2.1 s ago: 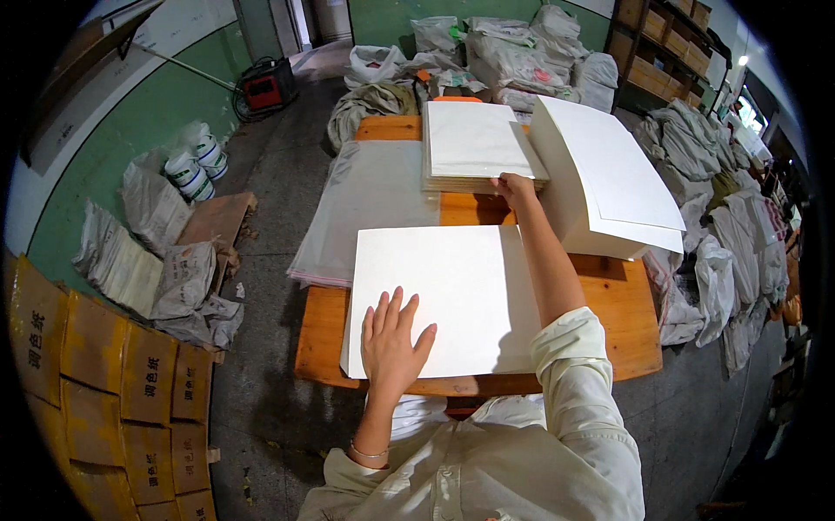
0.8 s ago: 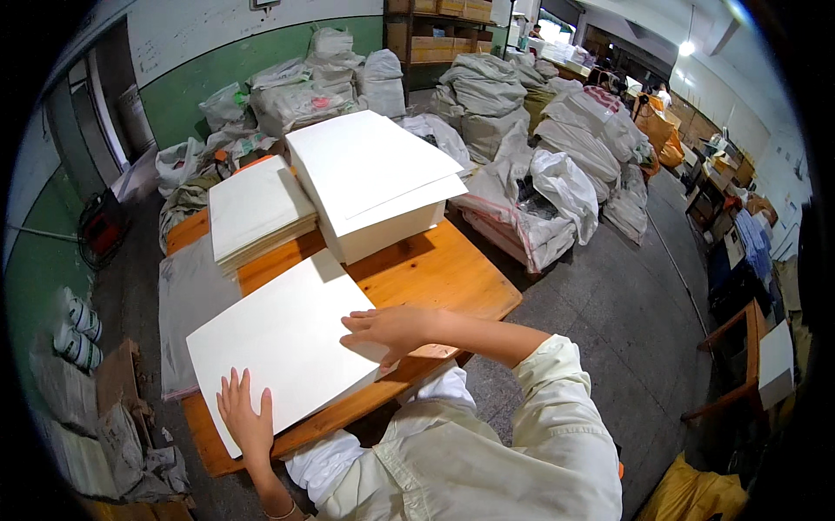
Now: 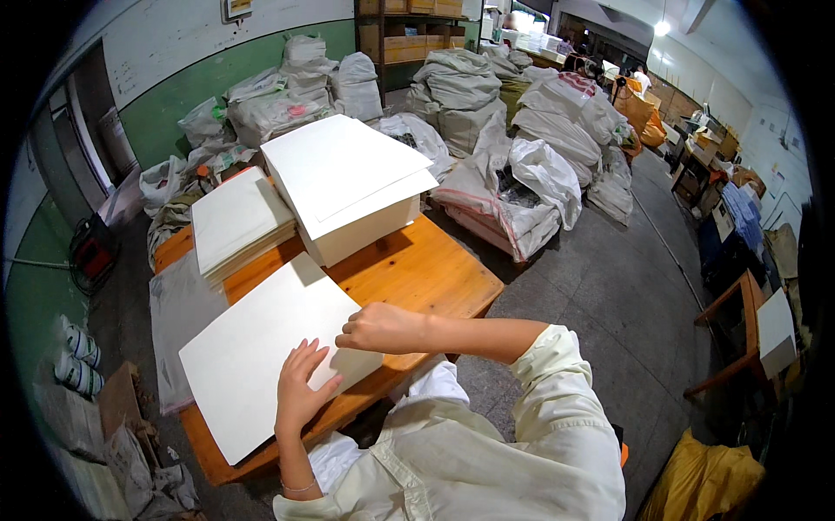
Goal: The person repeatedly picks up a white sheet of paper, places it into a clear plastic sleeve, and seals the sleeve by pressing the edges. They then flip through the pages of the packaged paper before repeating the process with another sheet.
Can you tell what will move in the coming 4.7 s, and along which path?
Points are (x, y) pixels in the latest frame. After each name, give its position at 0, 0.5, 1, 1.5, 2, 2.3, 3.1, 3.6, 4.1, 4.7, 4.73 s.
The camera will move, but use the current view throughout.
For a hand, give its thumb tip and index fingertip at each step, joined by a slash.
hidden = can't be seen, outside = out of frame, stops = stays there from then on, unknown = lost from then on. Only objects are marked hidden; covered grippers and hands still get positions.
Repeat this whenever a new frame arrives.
left hand: (338, 378)/(325, 350) (335, 379)/(324, 353) (294, 360)/(285, 335) (340, 387)/(320, 348) (286, 362)/(279, 338) (305, 367)/(314, 349) (337, 388)/(318, 346) (297, 365)/(293, 338) (333, 385)/(313, 343) (331, 384)/(320, 353) (333, 386)/(321, 354)
right hand: (357, 341)/(352, 338) (351, 339)/(342, 334) (375, 337)/(355, 330) (368, 334)/(359, 328) (371, 328)/(356, 322) (378, 335)/(375, 334) (373, 335)/(372, 330) (371, 338)/(363, 329) (371, 336)/(370, 332) stops

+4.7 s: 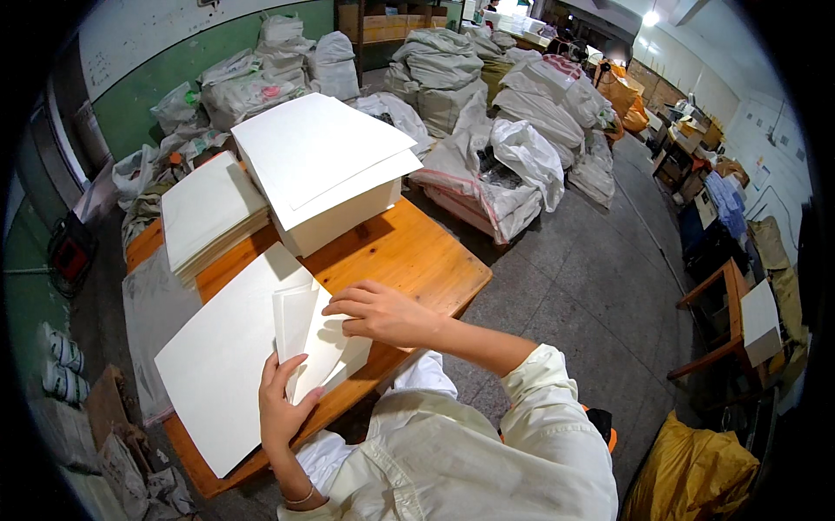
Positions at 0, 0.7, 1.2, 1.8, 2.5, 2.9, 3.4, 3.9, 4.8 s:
left hand: (317, 389)/(301, 356) (287, 377)/(289, 357) (313, 387)/(299, 357) (283, 370)/(281, 370) (303, 379)/(295, 345) (283, 372)/(275, 340) (314, 386)/(294, 344) (275, 373)/(264, 341) (313, 385)/(302, 351)
right hand: (355, 336)/(355, 329) (351, 333)/(351, 323) (347, 331)/(351, 321) (358, 359)/(342, 345) (339, 338)/(326, 326) (359, 361)/(335, 340) (356, 338)/(347, 332) (333, 346)/(308, 303) (338, 341)/(325, 329)

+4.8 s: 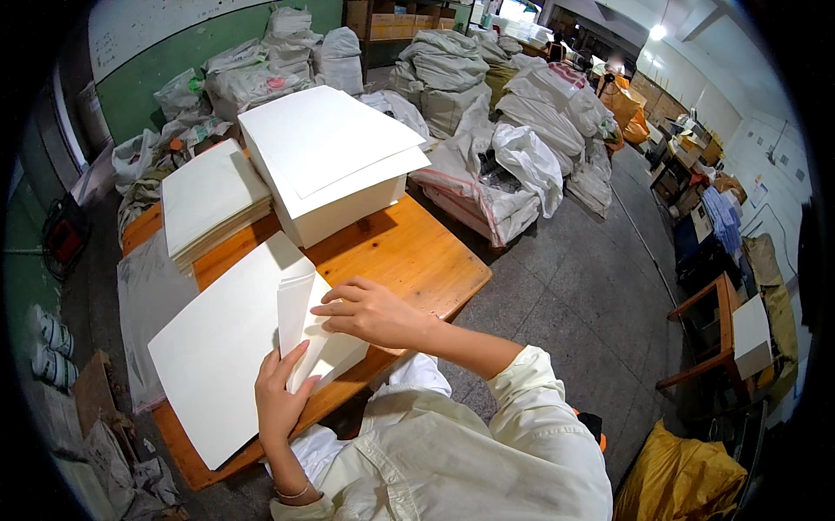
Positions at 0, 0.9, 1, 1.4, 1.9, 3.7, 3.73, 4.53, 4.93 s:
left hand: (311, 377)/(302, 342) (282, 366)/(285, 339) (299, 370)/(296, 343) (303, 372)/(296, 342) (278, 365)/(287, 338) (273, 366)/(271, 331) (272, 366)/(271, 331) (277, 364)/(287, 343) (296, 369)/(294, 341)
right hand: (339, 334)/(326, 320) (344, 339)/(343, 334) (346, 335)/(343, 330) (331, 333)/(320, 318) (353, 362)/(320, 338) (329, 327)/(336, 285) (328, 328)/(336, 285) (346, 333)/(333, 294) (342, 336)/(331, 312)

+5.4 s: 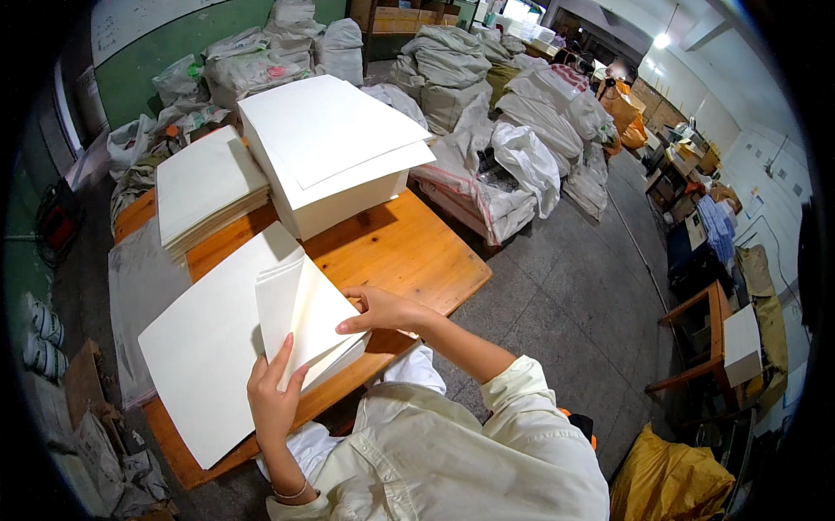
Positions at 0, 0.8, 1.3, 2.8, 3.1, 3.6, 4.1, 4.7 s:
left hand: (301, 369)/(289, 337) (294, 363)/(285, 331) (299, 368)/(294, 338) (305, 371)/(300, 337) (282, 365)/(284, 329) (296, 367)/(293, 333) (301, 371)/(302, 335) (294, 368)/(297, 336)

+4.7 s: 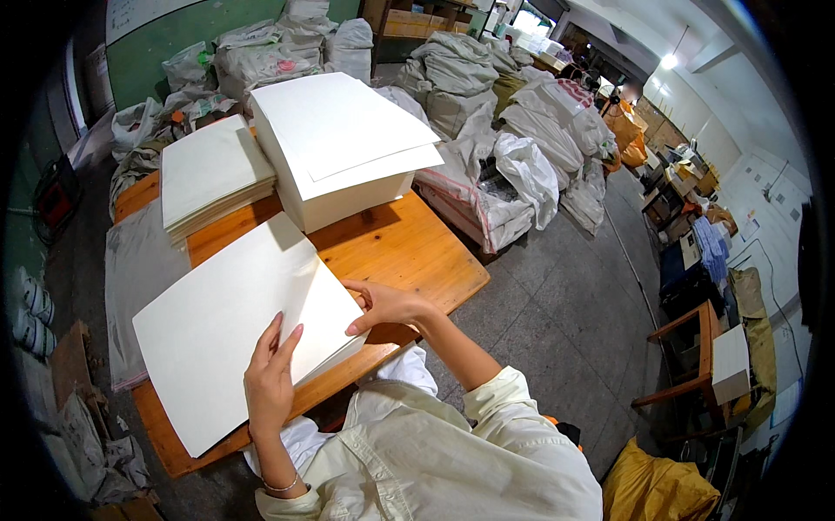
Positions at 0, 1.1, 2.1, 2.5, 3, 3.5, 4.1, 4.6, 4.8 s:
batch of white paper sheets: (236, 324) (237, 324) (236, 325) (235, 324) (244, 318) (232, 269) (213, 266) (237, 259) (243, 255)
left hand: (292, 359)/(298, 327) (304, 363)/(305, 328) (285, 355)/(295, 324) (282, 356)/(271, 317) (304, 364)/(281, 324) (96, 369)/(92, 353) (132, 366)/(130, 345) (141, 360)/(131, 339) (170, 355)/(158, 339)
right hand: (349, 336)/(325, 292) (343, 332)/(325, 292) (345, 294)/(341, 279) (338, 256)/(314, 287) (300, 276)/(291, 275) (343, 243)/(324, 234) (332, 256)/(323, 247) (354, 251)/(347, 242) (359, 256)/(354, 250)

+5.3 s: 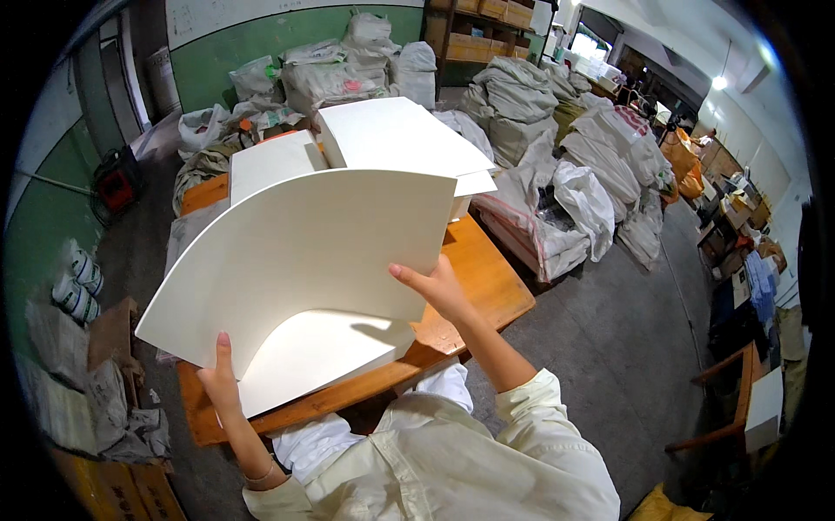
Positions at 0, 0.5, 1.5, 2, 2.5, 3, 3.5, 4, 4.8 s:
batch of white paper sheets: (295, 251) (307, 289) (339, 322) (338, 323) (369, 322) (448, 328) (442, 334) (463, 367) (484, 368)
clear plastic sleeve: (193, 232) (195, 249) (198, 271) (200, 262) (210, 304) (248, 322) (273, 332) (291, 330) (301, 320)
left hand: (221, 334)/(213, 325) (203, 339)/(194, 334) (197, 318)/(190, 315) (169, 278)/(171, 283) (161, 311)/(160, 326) (272, 365)/(244, 330) (318, 352)/(302, 313) (352, 345)/(345, 324) (350, 318)/(349, 314)
right hand: (392, 269)/(389, 258) (403, 284)/(396, 274) (421, 324)/(419, 313) (419, 323)/(416, 313) (478, 326)/(467, 323) (556, 344)/(541, 351) (551, 347)/(537, 350) (564, 366)/(547, 365) (587, 363)/(572, 367)

